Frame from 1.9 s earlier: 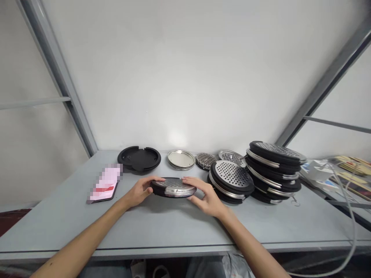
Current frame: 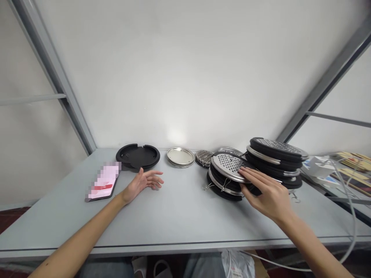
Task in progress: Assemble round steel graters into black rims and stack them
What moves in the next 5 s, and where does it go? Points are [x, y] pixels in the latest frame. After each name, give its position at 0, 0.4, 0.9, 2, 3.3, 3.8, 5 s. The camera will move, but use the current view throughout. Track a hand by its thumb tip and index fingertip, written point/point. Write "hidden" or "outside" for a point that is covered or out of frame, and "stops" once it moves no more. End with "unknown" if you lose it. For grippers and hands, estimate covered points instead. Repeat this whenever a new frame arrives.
shallow round steel tray: [180, 156] [180, 156] [180, 156] [180, 154] [168, 186] [167, 186] [167, 192]
spiked steel grater disc: [204, 157] [204, 157] [204, 157] [204, 157] [205, 156] [181, 156] [167, 190]
left hand: [142, 167]/[163, 174] [153, 175]/[160, 175] [160, 193]/[162, 179] [161, 192]/[163, 179] [161, 191]/[163, 180] [160, 191]/[162, 174] [157, 190]/[165, 183]
right hand: [243, 183]/[238, 171] [240, 183]/[238, 174] [197, 198]/[189, 189] [183, 159]/[179, 159] [199, 158]/[198, 155] [180, 162]/[180, 151] [175, 205]/[170, 180]

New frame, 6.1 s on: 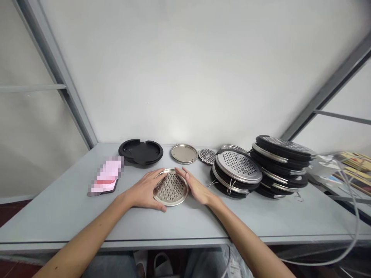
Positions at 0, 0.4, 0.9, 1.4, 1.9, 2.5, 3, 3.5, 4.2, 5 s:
shallow round steel tray: [171, 188] [171, 188] [170, 188] [170, 189] [169, 189] [170, 189] [170, 188] [169, 189] [172, 187] [173, 179]
spiked steel grater disc: [171, 188] [171, 187] [170, 187] [170, 187] [169, 187] [170, 187] [170, 187] [169, 188] [172, 187] [173, 179]
left hand: [164, 213]/[169, 172] [164, 213]/[169, 174] [163, 213]/[168, 174] [160, 213]/[162, 165] [161, 213]/[166, 168] [160, 213]/[167, 170] [162, 213]/[169, 175] [164, 213]/[168, 174] [164, 203]/[168, 169] [159, 179]/[164, 171]
right hand: [185, 175]/[175, 169] [185, 178]/[182, 184] [185, 181]/[178, 184] [183, 179]/[181, 180] [185, 184]/[179, 185] [190, 182]/[179, 178] [189, 186]/[179, 180] [187, 190]/[179, 187] [187, 181]/[184, 186] [205, 157]/[201, 154]

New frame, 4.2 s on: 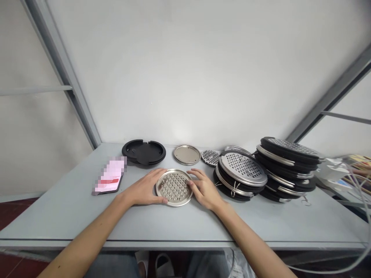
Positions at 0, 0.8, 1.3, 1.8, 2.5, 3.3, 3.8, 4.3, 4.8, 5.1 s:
shallow round steel tray: [174, 188] [175, 180] [176, 184] [177, 184] [177, 184] [178, 196] [176, 199] hidden hidden hidden
spiked steel grater disc: [174, 188] [175, 179] [176, 183] [177, 184] [177, 183] hidden hidden hidden hidden hidden
perforated steel grater lid: [237, 149] [237, 149] hidden hidden [217, 128] [179, 177] [177, 182] stops
left hand: [167, 204]/[171, 170] [161, 179]/[166, 172] [162, 182]/[168, 176] [162, 183]/[169, 176] [163, 182]/[165, 166] [171, 200]/[167, 161] [170, 201]/[169, 170] [168, 198]/[169, 172] [169, 203]/[173, 175] [175, 202]/[174, 174]
right hand: [190, 182]/[186, 187] [209, 159]/[204, 155] unknown

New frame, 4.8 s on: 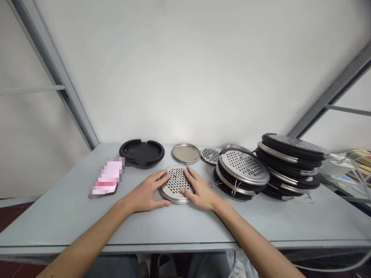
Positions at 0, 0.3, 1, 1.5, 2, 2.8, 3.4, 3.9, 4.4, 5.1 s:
perforated steel grater lid: [177, 184] [179, 185] [180, 180] [186, 183] [188, 181] [192, 174] [187, 180] [183, 179] [181, 179] [175, 181]
black plastic rim: [142, 151] [142, 151] [142, 151] [142, 151] [142, 152] [147, 167] [161, 193] [169, 184] stops
left hand: [168, 204]/[171, 175] [174, 203]/[173, 174] [171, 194]/[174, 174] [164, 191]/[173, 173] [162, 161]/[163, 156] [137, 188]/[146, 183] [155, 180]/[161, 170] [167, 175]/[170, 163] [167, 200]/[172, 177] [166, 201]/[169, 166]
right hand: [181, 191]/[183, 169] [181, 209]/[180, 174] [189, 189]/[180, 177] [193, 196]/[183, 180] [188, 197]/[186, 180] [196, 185]/[190, 173] [191, 197]/[185, 186] [190, 199]/[183, 188] [192, 190]/[191, 174] [186, 197]/[185, 175]

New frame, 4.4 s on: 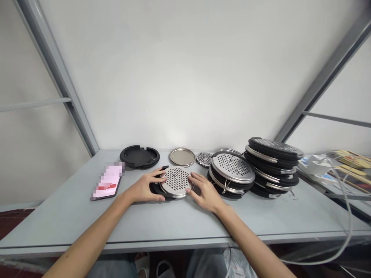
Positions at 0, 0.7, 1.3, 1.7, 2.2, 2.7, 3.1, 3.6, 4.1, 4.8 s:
perforated steel grater lid: [176, 181] [171, 182] [170, 180] [170, 181] [168, 181] [168, 180] [173, 177] [169, 170] [166, 177] [234, 155]
black plastic rim: [166, 185] [167, 186] [167, 183] [167, 184] [165, 184] [165, 184] [170, 181] [164, 174] [165, 184] [234, 163]
left hand: [164, 201]/[169, 179] [163, 202]/[165, 170] [163, 200]/[162, 166] [163, 201]/[162, 169] [161, 204]/[163, 172] [161, 200]/[161, 168] [163, 191]/[165, 175] [157, 179]/[158, 172] [162, 186]/[163, 176] [154, 175]/[154, 166]
right hand: [187, 190]/[186, 177] [181, 198]/[181, 177] [181, 193]/[182, 172] [181, 195]/[181, 175] [183, 196]/[182, 176] [181, 198]/[181, 177] [189, 184]/[186, 174] [190, 186]/[189, 170] [175, 186]/[167, 180] [250, 169]/[239, 159]

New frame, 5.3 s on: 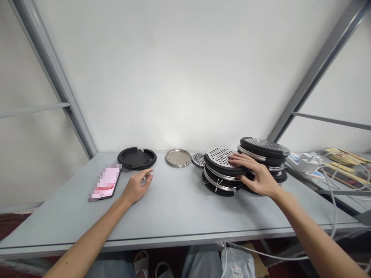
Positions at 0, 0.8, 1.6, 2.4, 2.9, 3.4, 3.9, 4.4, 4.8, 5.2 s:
shallow round steel tray: [178, 158] [178, 158] [177, 160] [173, 153] [157, 175] [159, 185] [162, 184] [164, 178] [165, 179] [166, 182]
left hand: [151, 176]/[153, 171] [153, 178]/[155, 178] [154, 179]/[156, 182] [153, 176]/[155, 174] [141, 169]/[146, 165] [150, 174]/[150, 170] [159, 196]/[161, 176] [155, 182]/[158, 177] [155, 183]/[158, 179] [156, 186]/[159, 178]
right hand: [240, 174]/[229, 162] [234, 175]/[232, 161] [177, 168]/[174, 169] [180, 162]/[176, 160] [169, 187]/[165, 187] [167, 188]/[164, 188] [173, 177]/[176, 167] [177, 170]/[183, 161] [186, 168]/[192, 159] [189, 167]/[191, 159]

